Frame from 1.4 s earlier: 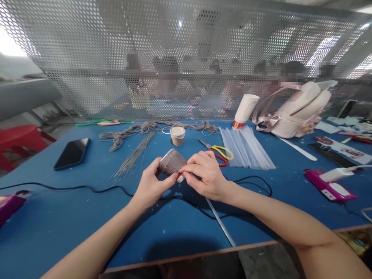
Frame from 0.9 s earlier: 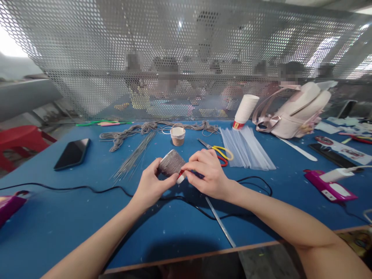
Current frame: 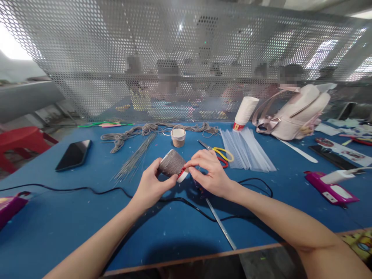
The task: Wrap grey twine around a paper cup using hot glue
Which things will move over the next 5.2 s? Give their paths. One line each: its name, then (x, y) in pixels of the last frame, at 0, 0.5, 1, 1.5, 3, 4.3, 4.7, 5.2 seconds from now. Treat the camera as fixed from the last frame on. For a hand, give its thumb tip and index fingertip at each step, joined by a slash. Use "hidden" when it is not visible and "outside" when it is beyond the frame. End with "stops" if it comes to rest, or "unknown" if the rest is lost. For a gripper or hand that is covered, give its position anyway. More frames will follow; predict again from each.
twine-wrapped paper cup: (173, 164) (174, 165) (174, 165) (175, 166) (154, 163) stops
left hand: (177, 175)/(171, 171) (178, 176)/(172, 171) (177, 175)/(169, 171) (176, 177)/(172, 170) (142, 126)/(145, 127) (166, 121)/(169, 119) (166, 119)/(165, 122) (155, 122)/(157, 119)
right hand: (189, 167)/(184, 170) (187, 175)/(181, 175) (190, 171)/(182, 172) (192, 167)/(183, 173) (181, 130)/(181, 126) (167, 119)/(165, 118) (171, 113)/(168, 114) (185, 116)/(181, 114)

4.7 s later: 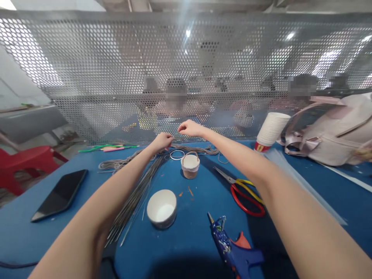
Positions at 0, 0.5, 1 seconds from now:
left hand: (176, 140)/(174, 143) (163, 144)/(165, 140) unknown
right hand: (181, 133)/(177, 134) (198, 136)/(192, 133) (220, 154)/(213, 143)

